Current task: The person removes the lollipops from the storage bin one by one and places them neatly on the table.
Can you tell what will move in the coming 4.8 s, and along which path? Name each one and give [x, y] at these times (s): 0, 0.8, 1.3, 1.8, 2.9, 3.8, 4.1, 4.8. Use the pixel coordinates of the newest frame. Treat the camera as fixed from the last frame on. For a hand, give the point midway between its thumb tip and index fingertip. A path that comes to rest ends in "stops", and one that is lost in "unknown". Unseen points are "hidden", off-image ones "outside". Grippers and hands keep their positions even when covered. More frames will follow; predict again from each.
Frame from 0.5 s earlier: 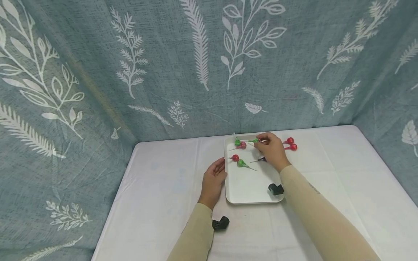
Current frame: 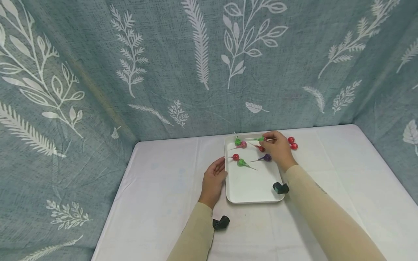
green lollipop: [261, 139] [264, 138] [267, 137] [272, 139] [284, 145] [293, 148] [296, 149] [296, 152]
right hand: [252, 139] [255, 138] [259, 137] [264, 138] [275, 143] [284, 145] [286, 147] [287, 148]

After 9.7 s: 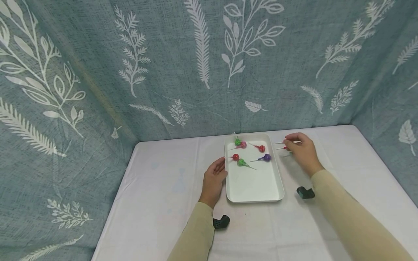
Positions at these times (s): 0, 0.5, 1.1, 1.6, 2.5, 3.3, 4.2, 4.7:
right hand: [275, 138] [264, 138] [253, 135] [244, 139] [234, 140] [226, 143] stops

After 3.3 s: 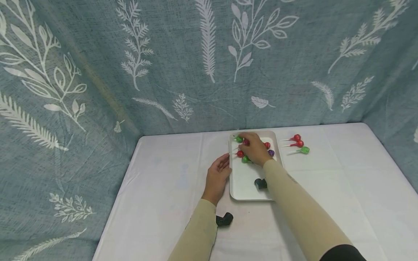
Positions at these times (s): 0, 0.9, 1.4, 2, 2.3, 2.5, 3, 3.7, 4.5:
green lollipop: [239, 139] [240, 145] [241, 146] [253, 135] [254, 135] [255, 134] [260, 136] [265, 139] [272, 135]
right hand: [230, 140] [231, 144] [232, 142] [240, 135] [243, 134] [245, 133] [249, 134] [254, 137] [262, 133]

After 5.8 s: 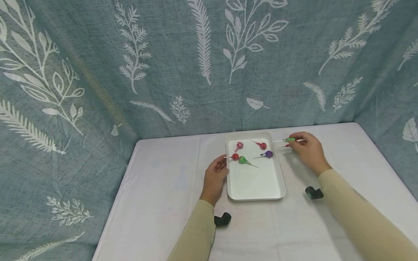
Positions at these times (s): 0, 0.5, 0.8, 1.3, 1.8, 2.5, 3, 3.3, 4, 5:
green lollipop: [290, 140] [298, 142] [303, 146] [302, 151] [300, 156] stops
right hand: [279, 138] [286, 140] [290, 143] [292, 149] [290, 152] [291, 151] [292, 149] [294, 146] [288, 137] [260, 137]

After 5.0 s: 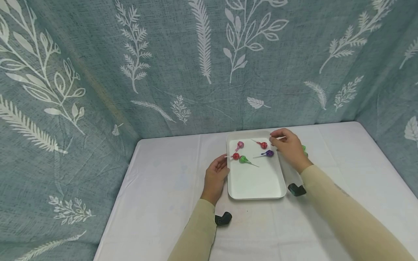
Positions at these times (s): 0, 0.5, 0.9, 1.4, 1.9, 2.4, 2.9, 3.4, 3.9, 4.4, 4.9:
red lollipop: [235, 157] [235, 157] [235, 157] [235, 157] [236, 156] [236, 157] [242, 150] [245, 147] [246, 141] [253, 139] [256, 139]
right hand: [261, 136] [248, 137] [239, 139] [230, 147] [228, 154] [228, 156] [231, 151] [233, 147] [235, 141] [242, 138] [245, 139]

